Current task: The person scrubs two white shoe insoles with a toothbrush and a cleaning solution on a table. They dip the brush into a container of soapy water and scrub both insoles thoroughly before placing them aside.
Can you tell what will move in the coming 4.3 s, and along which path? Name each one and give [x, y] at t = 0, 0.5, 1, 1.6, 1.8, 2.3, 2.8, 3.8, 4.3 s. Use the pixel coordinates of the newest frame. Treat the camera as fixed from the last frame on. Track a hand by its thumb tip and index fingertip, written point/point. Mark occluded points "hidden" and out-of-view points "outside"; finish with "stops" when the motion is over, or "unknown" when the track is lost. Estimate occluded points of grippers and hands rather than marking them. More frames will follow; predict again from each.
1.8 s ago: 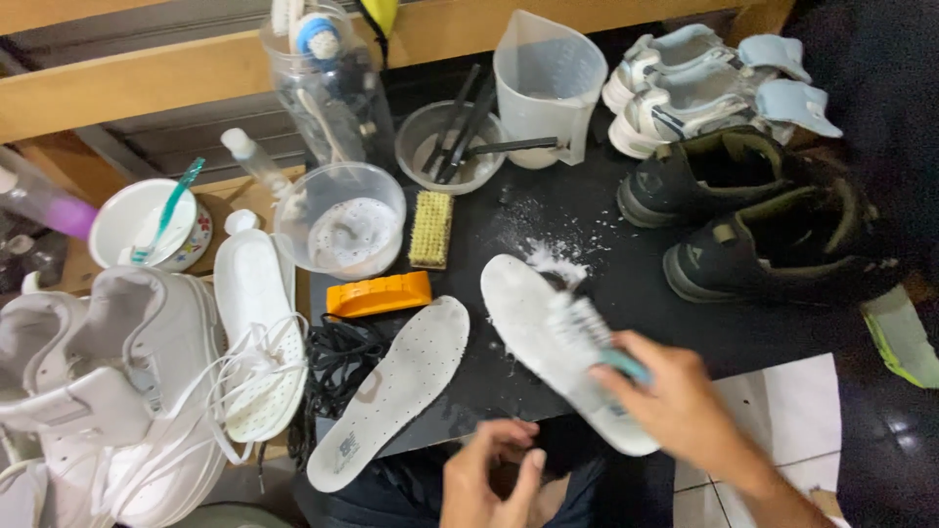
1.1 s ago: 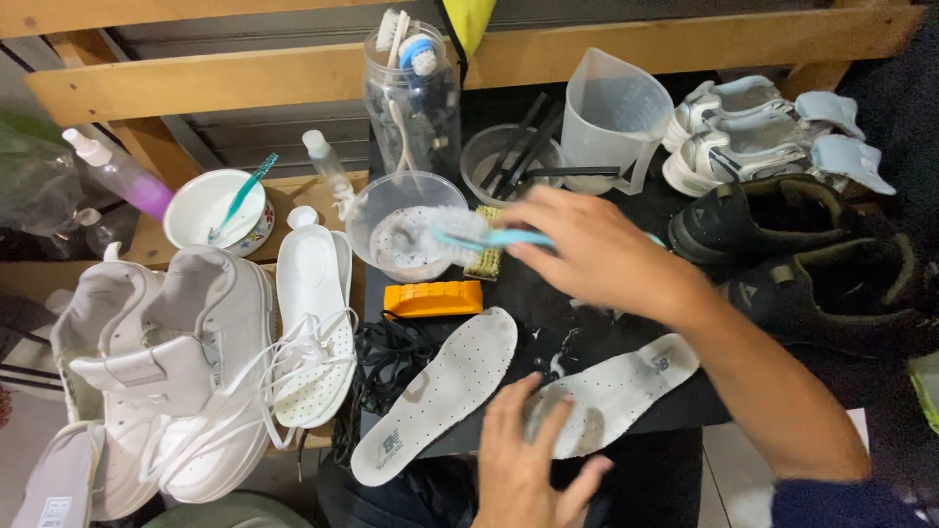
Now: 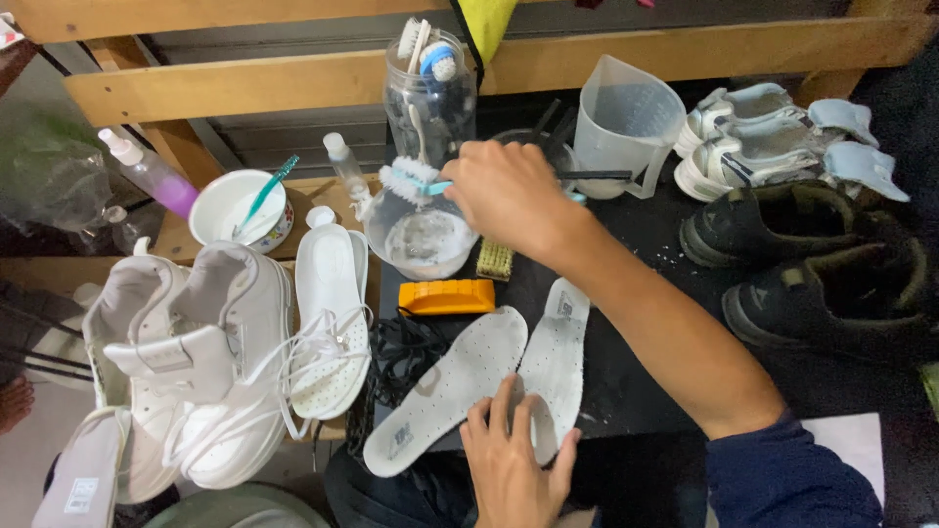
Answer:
light blue scrub brush with white bristles: [452, 186] [600, 275] [641, 343] [646, 326] [651, 321] [649, 320] [648, 308] [639, 307] [638, 322]
left hand: [574, 439]/[539, 401] [587, 436]/[539, 390] [577, 427]/[546, 389] [571, 431]/[540, 391] [570, 434]/[543, 396] [571, 432]/[544, 392] [567, 435]/[540, 396] [567, 431]/[540, 393] [568, 428]/[524, 381]
right hand: [456, 186]/[458, 180] [610, 261]/[596, 274] [618, 346]/[608, 343] [633, 321]/[625, 314] [638, 320]/[633, 315] [626, 323]/[630, 307] [627, 311]/[628, 299] [616, 308]/[618, 294] [618, 323]/[617, 304]

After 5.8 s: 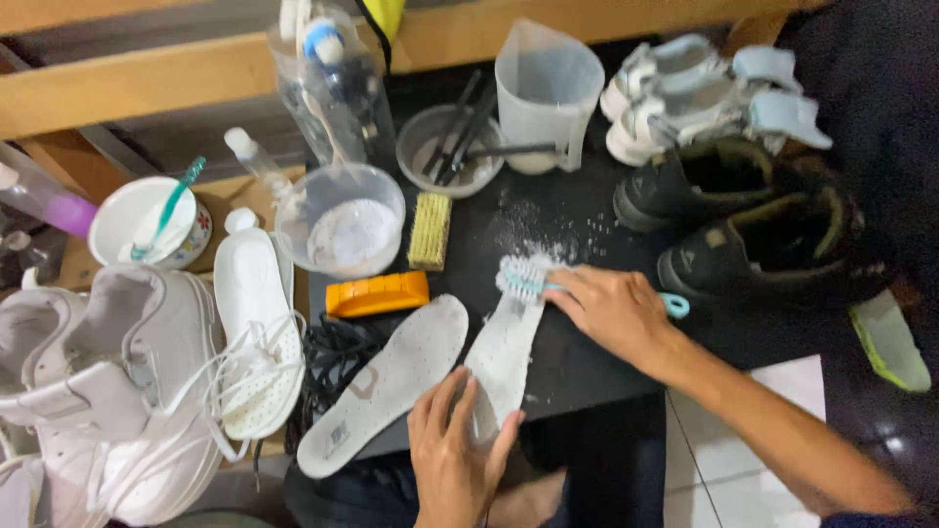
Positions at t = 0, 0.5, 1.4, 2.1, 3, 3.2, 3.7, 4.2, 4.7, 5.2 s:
light blue scrub brush with white bristles: [578, 289] [575, 291] [567, 324] [581, 296] [562, 326] [594, 277] [598, 281] [540, 336] [537, 372] [547, 340]
white perforated insole: [500, 352] [498, 354] [495, 373] [502, 359] [501, 362] [502, 358] [501, 355] [500, 361] [499, 354] [501, 362]
right hand: [556, 292]/[556, 278] [550, 294]/[550, 279] [546, 330]/[541, 314] [561, 298]/[559, 284] [544, 322]/[541, 316] [572, 277]/[580, 272] [578, 279]/[588, 276] [527, 346]/[519, 328] [526, 380]/[513, 356] [533, 348]/[524, 328]

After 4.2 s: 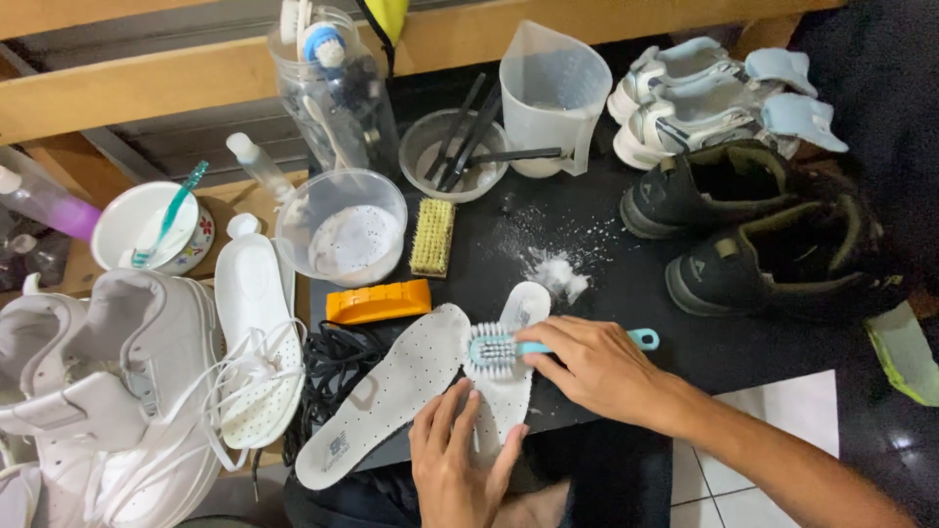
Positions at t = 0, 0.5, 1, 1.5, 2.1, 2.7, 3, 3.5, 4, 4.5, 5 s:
light blue scrub brush with white bristles: [546, 348] [543, 384] [553, 352] [554, 366] [581, 298] [555, 343] [571, 321] [577, 312] [569, 323] [565, 336] [569, 322]
right hand: [532, 358]/[524, 339] [531, 393]/[518, 368] [539, 359]/[529, 339] [552, 380]/[554, 378] [580, 307]/[568, 271] [549, 350]/[533, 324] [562, 320]/[554, 301] [570, 313]/[559, 290] [558, 329]/[548, 321] [554, 349]/[537, 322] [562, 330]/[554, 302]

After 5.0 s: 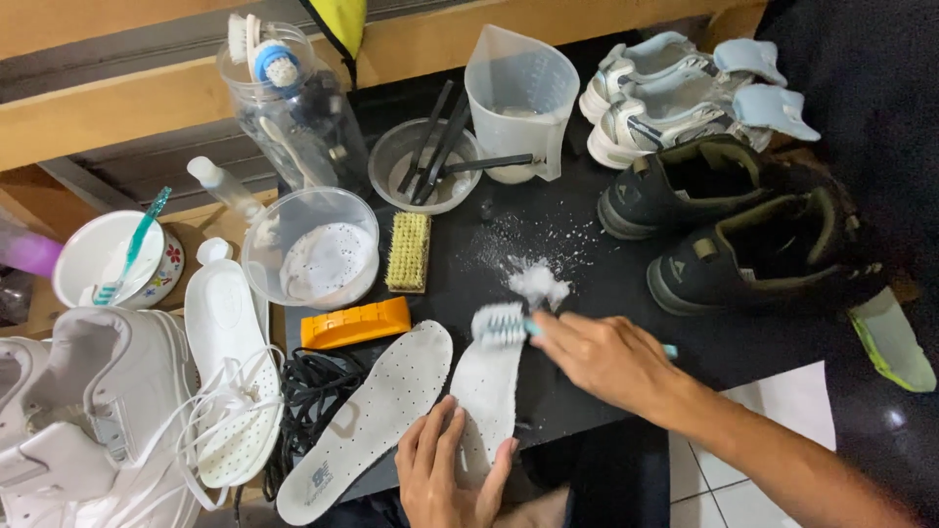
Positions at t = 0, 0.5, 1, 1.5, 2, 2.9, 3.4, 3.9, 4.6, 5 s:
light blue scrub brush with white bristles: [555, 333] [551, 348] [554, 329] [560, 308] [560, 311] [563, 367] [570, 384] [580, 331] [560, 374] [590, 332]
white perforated insole: [486, 389] [492, 380] [488, 377] [491, 368] [492, 369] [489, 375] [490, 377] [490, 357] [495, 339] [493, 348]
left hand: [510, 450]/[465, 419] [512, 447]/[477, 397] [508, 445]/[480, 388] [509, 442]/[484, 381] [510, 442]/[486, 382] [512, 437]/[484, 384] [512, 441]/[485, 390] [512, 417]/[464, 382] [516, 407]/[470, 376] [516, 409]/[471, 382]
right hand: [548, 341]/[537, 313] [546, 347]/[530, 322] [546, 327]/[539, 308] [555, 314]/[547, 287] [553, 315]/[553, 301] [552, 379]/[545, 367] [559, 394]/[554, 378] [567, 338]/[555, 311] [552, 384]/[553, 375] [578, 333]/[576, 316]

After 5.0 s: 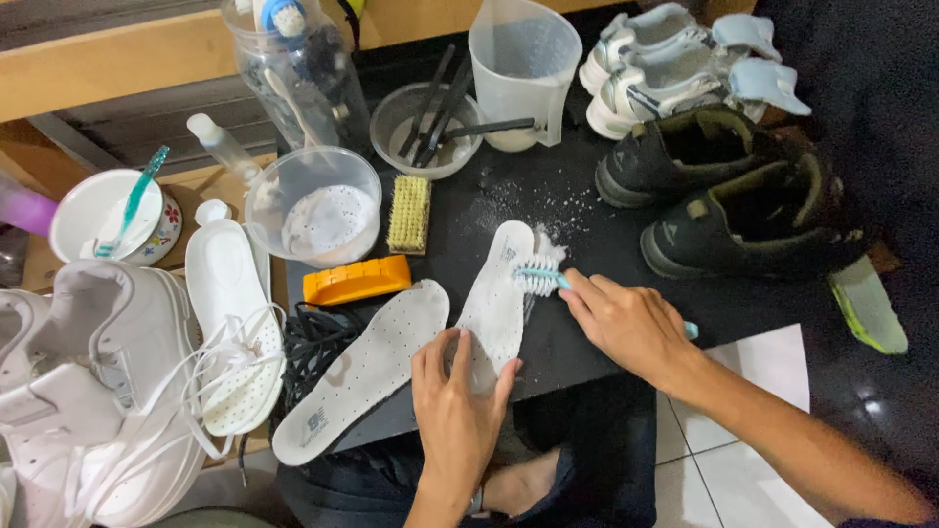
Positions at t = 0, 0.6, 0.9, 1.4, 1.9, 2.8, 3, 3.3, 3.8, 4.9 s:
light blue scrub brush with white bristles: [587, 292] [580, 275] [532, 341] [541, 325] [565, 273] [531, 346] [511, 368] [514, 358] [542, 340] [557, 314]
left hand: [513, 364]/[470, 337] [512, 392]/[457, 361] [499, 396]/[453, 363] [496, 396]/[453, 363] [492, 402]/[448, 370] [476, 416]/[454, 392] [475, 414]/[455, 395] [477, 410]/[458, 389] [481, 411]/[461, 394] [482, 413]/[462, 397]
right hand: [575, 293]/[574, 276] [572, 281]/[565, 262] [525, 349]/[513, 322] [531, 337]/[529, 321] [557, 277]/[552, 259] [523, 346]/[514, 319] [501, 376]/[494, 348] [504, 367]/[499, 340] [540, 345]/[535, 321] [548, 325]/[541, 313]

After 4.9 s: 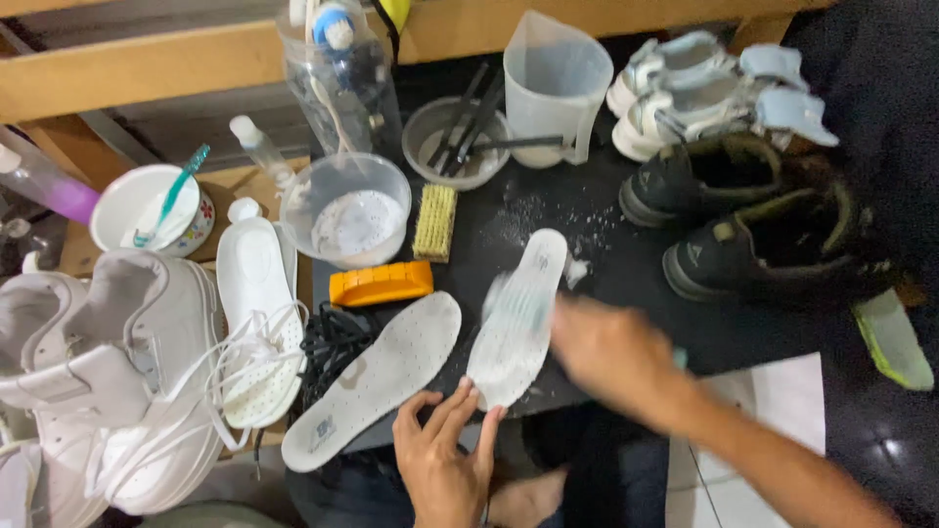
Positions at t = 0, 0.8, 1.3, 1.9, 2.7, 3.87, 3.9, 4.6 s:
light blue scrub brush with white bristles: [575, 323] [580, 394] [582, 364] [582, 260] [601, 269] [591, 299] [586, 286] [575, 322]
white perforated insole: [516, 318] [521, 315] [515, 314] [514, 316] [517, 318] [537, 377] [528, 367] [511, 363]
left hand: [496, 418]/[477, 401] [496, 411]/[477, 394] [496, 414]/[477, 401] [497, 416]/[477, 403] [494, 418]/[477, 396] [487, 407]/[468, 372] [481, 403]/[463, 375] [517, 423]/[491, 386]
right hand: [565, 333]/[559, 320] [567, 403]/[558, 379] [579, 366]/[578, 357] [576, 259]/[581, 258] [586, 271]/[587, 259] [589, 327]/[586, 309] [580, 311]/[573, 292] [569, 331]/[577, 340]

